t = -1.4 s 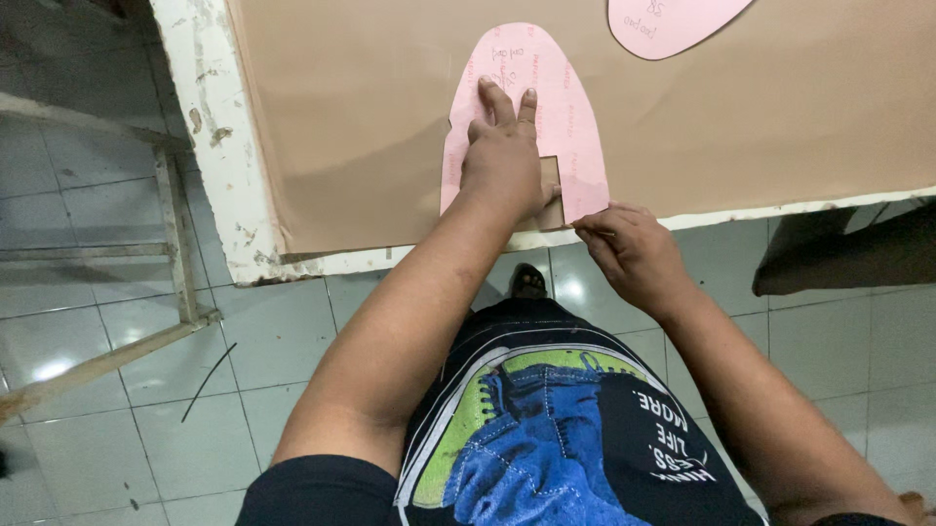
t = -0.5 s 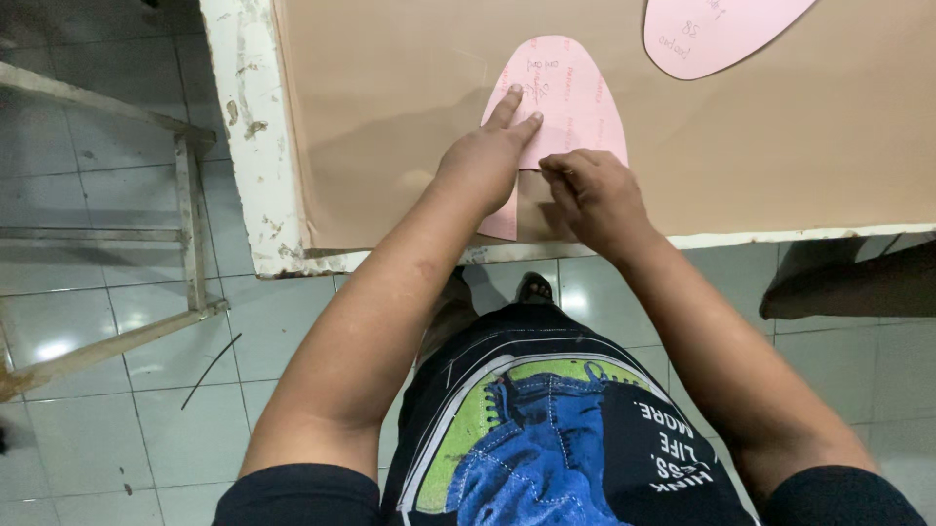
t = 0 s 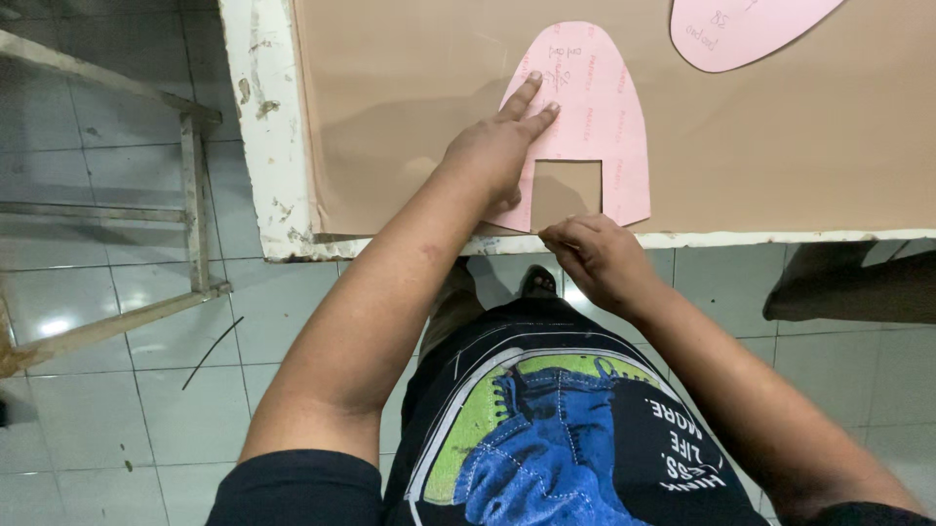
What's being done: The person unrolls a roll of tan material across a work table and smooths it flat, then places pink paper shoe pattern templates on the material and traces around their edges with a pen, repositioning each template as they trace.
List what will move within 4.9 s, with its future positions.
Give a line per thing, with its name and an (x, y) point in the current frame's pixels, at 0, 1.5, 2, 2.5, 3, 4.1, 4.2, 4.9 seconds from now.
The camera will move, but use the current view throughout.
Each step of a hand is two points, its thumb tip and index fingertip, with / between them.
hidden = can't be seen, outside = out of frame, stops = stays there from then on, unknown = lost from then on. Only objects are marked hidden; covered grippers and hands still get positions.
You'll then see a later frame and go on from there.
pink paper shoe template: (572, 129) (572, 129) (570, 127) (769, 160) (721, 127) (726, 128) stops
pink paper shoe template: (746, 18) (746, 18) outside outside stops
thin gold pen: (538, 234) hidden hidden (902, 118) (813, 112) (807, 115) stops
left hand: (495, 198)/(556, 105) (537, 207)/(535, 124) (522, 200)/(480, 113) (654, 149)/(672, 141) (637, 170)/(624, 102) (637, 173)/(627, 101) (636, 173)/(627, 101) (650, 183)/(635, 104)
right hand: (550, 245)/(545, 236) (641, 125)/(632, 98) (796, 19)/outside (854, 124)/(822, 134) (779, 126)/(791, 112) (772, 133)/(798, 123) stops

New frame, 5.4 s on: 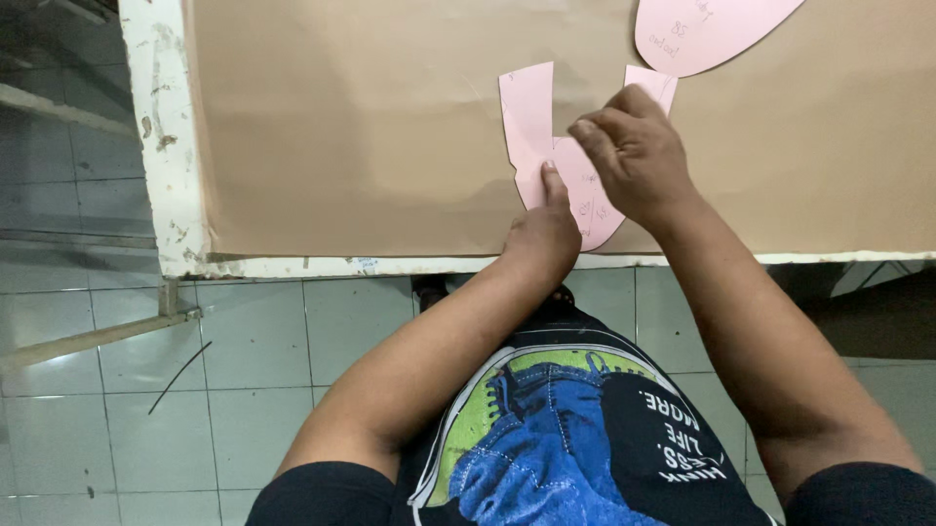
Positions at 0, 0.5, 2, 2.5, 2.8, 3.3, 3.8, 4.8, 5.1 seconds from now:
thin gold pen: (593, 167) (518, 187) (561, 74) (639, 122) (639, 65) (683, 76) (677, 117) (534, 204) (548, 157)
left hand: (563, 227)/(545, 179) (563, 225)/(556, 225) (552, 220)/(545, 143) (565, 194)/(597, 154) (566, 193)/(597, 157) (562, 191)/(598, 158) (559, 188)/(595, 158) (518, 168)/(538, 159) (517, 173)/(530, 156)
right hand: (581, 135)/(585, 135) (520, 177)/(524, 176) (568, 78)/(569, 76) (637, 115)/(639, 120) (641, 57)/(646, 58) (690, 60)/(692, 65) (683, 118)/(685, 115) (540, 211)/(541, 204) (568, 150)/(565, 146)

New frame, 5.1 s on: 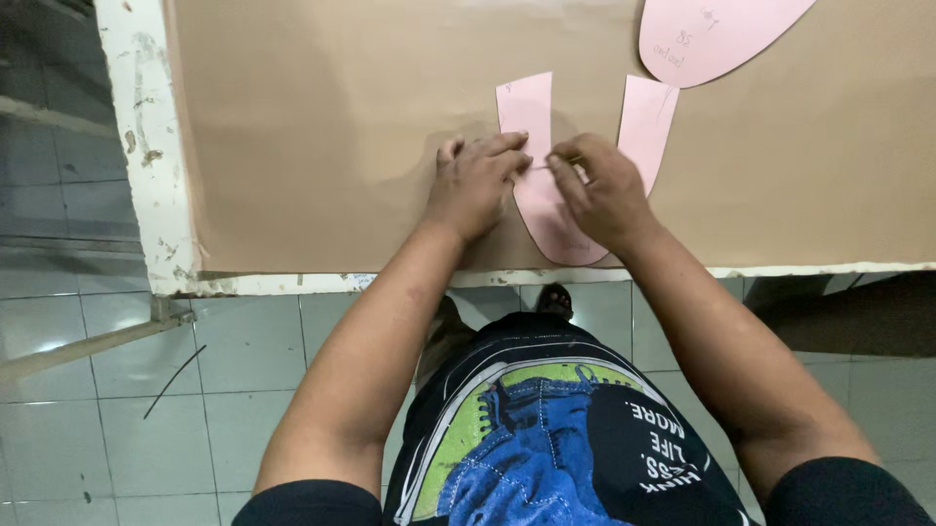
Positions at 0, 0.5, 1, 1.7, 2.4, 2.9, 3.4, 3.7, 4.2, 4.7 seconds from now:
pink paper shoe template: (582, 172) (582, 172) (582, 172) (582, 172) (582, 172) (625, 109) (731, 213) (720, 216) stops
pink paper shoe template: (715, 22) outside (624, 1) (639, 6) outside outside hidden hidden hidden hidden
thin gold pen: (544, 167) hidden hidden hidden (654, 38) hidden hidden hidden (807, 259) (809, 261)
left hand: (512, 181)/(526, 163) (498, 227)/(491, 179) (438, 222)/(429, 171) (432, 227)/(424, 173) (423, 242)/(415, 186) (452, 252)/(425, 182) (597, 296)/(587, 247) (599, 304)/(601, 278) stops
right hand: (564, 160)/(561, 155) (662, 96)/(688, 35) (644, 64)/outside (696, 24)/outside (625, 62)/(654, 31) (808, 120)/(797, 117) (787, 282)/(792, 248) (769, 278)/(778, 247) (773, 279)/(787, 240) (773, 278)/(784, 241)

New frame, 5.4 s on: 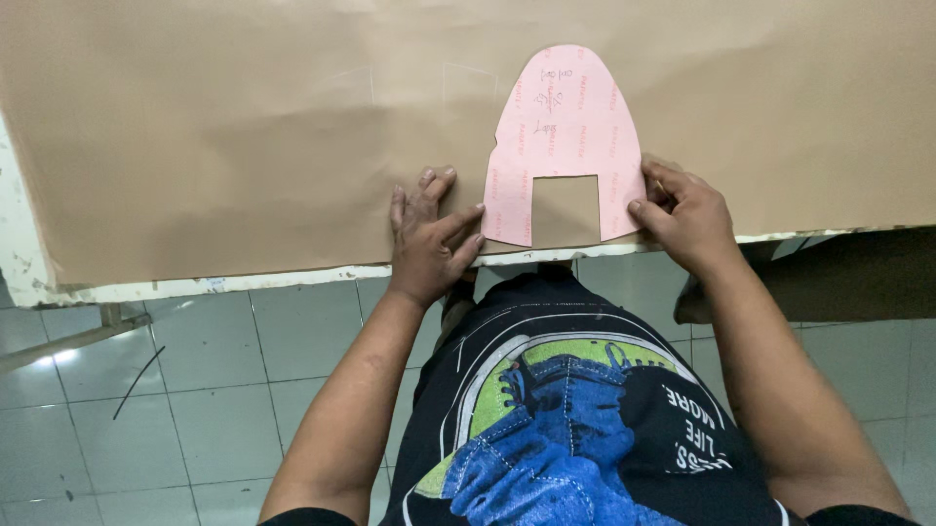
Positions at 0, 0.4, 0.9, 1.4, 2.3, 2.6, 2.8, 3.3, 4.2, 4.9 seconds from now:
thin gold pen: (661, 187) (663, 186) hidden hidden (480, 133) (525, 76) (559, 35) (675, 200) (639, 243) (618, 164)
left hand: (480, 241)/(480, 213) (484, 237)/(482, 211) (557, 214)/(568, 171) (587, 228)/(563, 172) (594, 237)/(568, 163) (591, 240)/(578, 122) (596, 237)/(585, 121) (625, 239)/(612, 117) (579, 203)/(594, 124) (536, 156)/(571, 126)
right hand: (635, 207)/(647, 164) (635, 207)/(648, 165) (631, 206)/(645, 167) (533, 145)/(527, 139) (485, 125)/(487, 129) (520, 46)/(523, 50) (561, 27)/(563, 31) (682, 200)/(682, 195) (646, 250)/(646, 243) (619, 168)/(623, 162)

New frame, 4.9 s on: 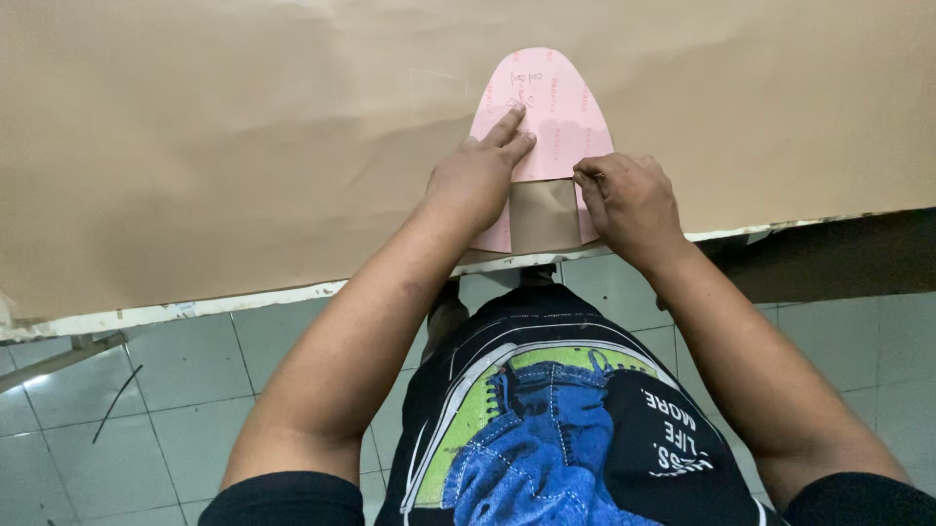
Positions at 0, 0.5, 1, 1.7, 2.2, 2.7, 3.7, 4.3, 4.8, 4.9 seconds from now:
pink paper shoe template: (544, 153) (544, 153) (544, 153) (544, 153) (512, 158) (627, 129) (577, 132) (607, 120) (599, 119) (598, 120)
thin gold pen: (576, 175) (516, 209) (508, 256) (566, 201) (609, 161) (765, 114) (672, 144) (681, 131) (664, 141) (661, 142)
left hand: (496, 169)/(529, 136) (492, 162)/(529, 130) (476, 174)/(522, 131) (478, 186)/(509, 125) (484, 199)/(460, 165) (538, 161)/(567, 103) (528, 193)/(497, 109) (553, 181)/(521, 99) (542, 183)/(511, 99) (542, 187)/(508, 101)
right hand: (577, 180)/(581, 173) (523, 221)/(518, 211) (519, 270)/(515, 260) (525, 233)/(516, 225) (596, 177)/(592, 162) (726, 126)/(720, 132) (638, 156)/(664, 171) (656, 148)/(686, 155) (646, 150)/(677, 155) (644, 152)/(673, 159)

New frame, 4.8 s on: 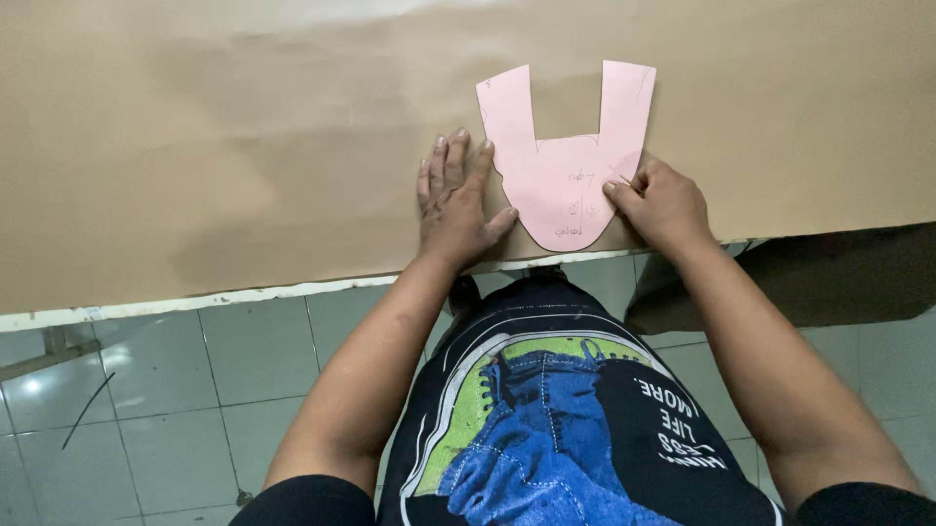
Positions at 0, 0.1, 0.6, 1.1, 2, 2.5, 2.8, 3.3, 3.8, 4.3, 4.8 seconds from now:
thin gold pen: (626, 181) (623, 182) (616, 184) (575, 150) (484, 74) (494, 69) (537, 53) (542, 79) (604, 131) (612, 58) (682, 69)
left hand: (514, 216)/(486, 143) (513, 219)/(483, 145) (516, 223)/(524, 189) (560, 235)/(548, 208) (538, 206)/(531, 146) (536, 218)/(523, 132) (535, 221)/(526, 136) (547, 236)/(525, 139) (536, 196)/(525, 141) (544, 189)/(579, 160) (545, 193)/(578, 162)
right hand: (609, 188)/(639, 194) (607, 190)/(634, 197) (600, 190)/(629, 193) (521, 160)/(523, 158) (482, 74)/(486, 73) (492, 71)/(490, 69) (530, 56)/(533, 54) (546, 85)/(545, 82) (608, 128)/(612, 128) (611, 57)/(613, 58) (670, 70)/(667, 74)

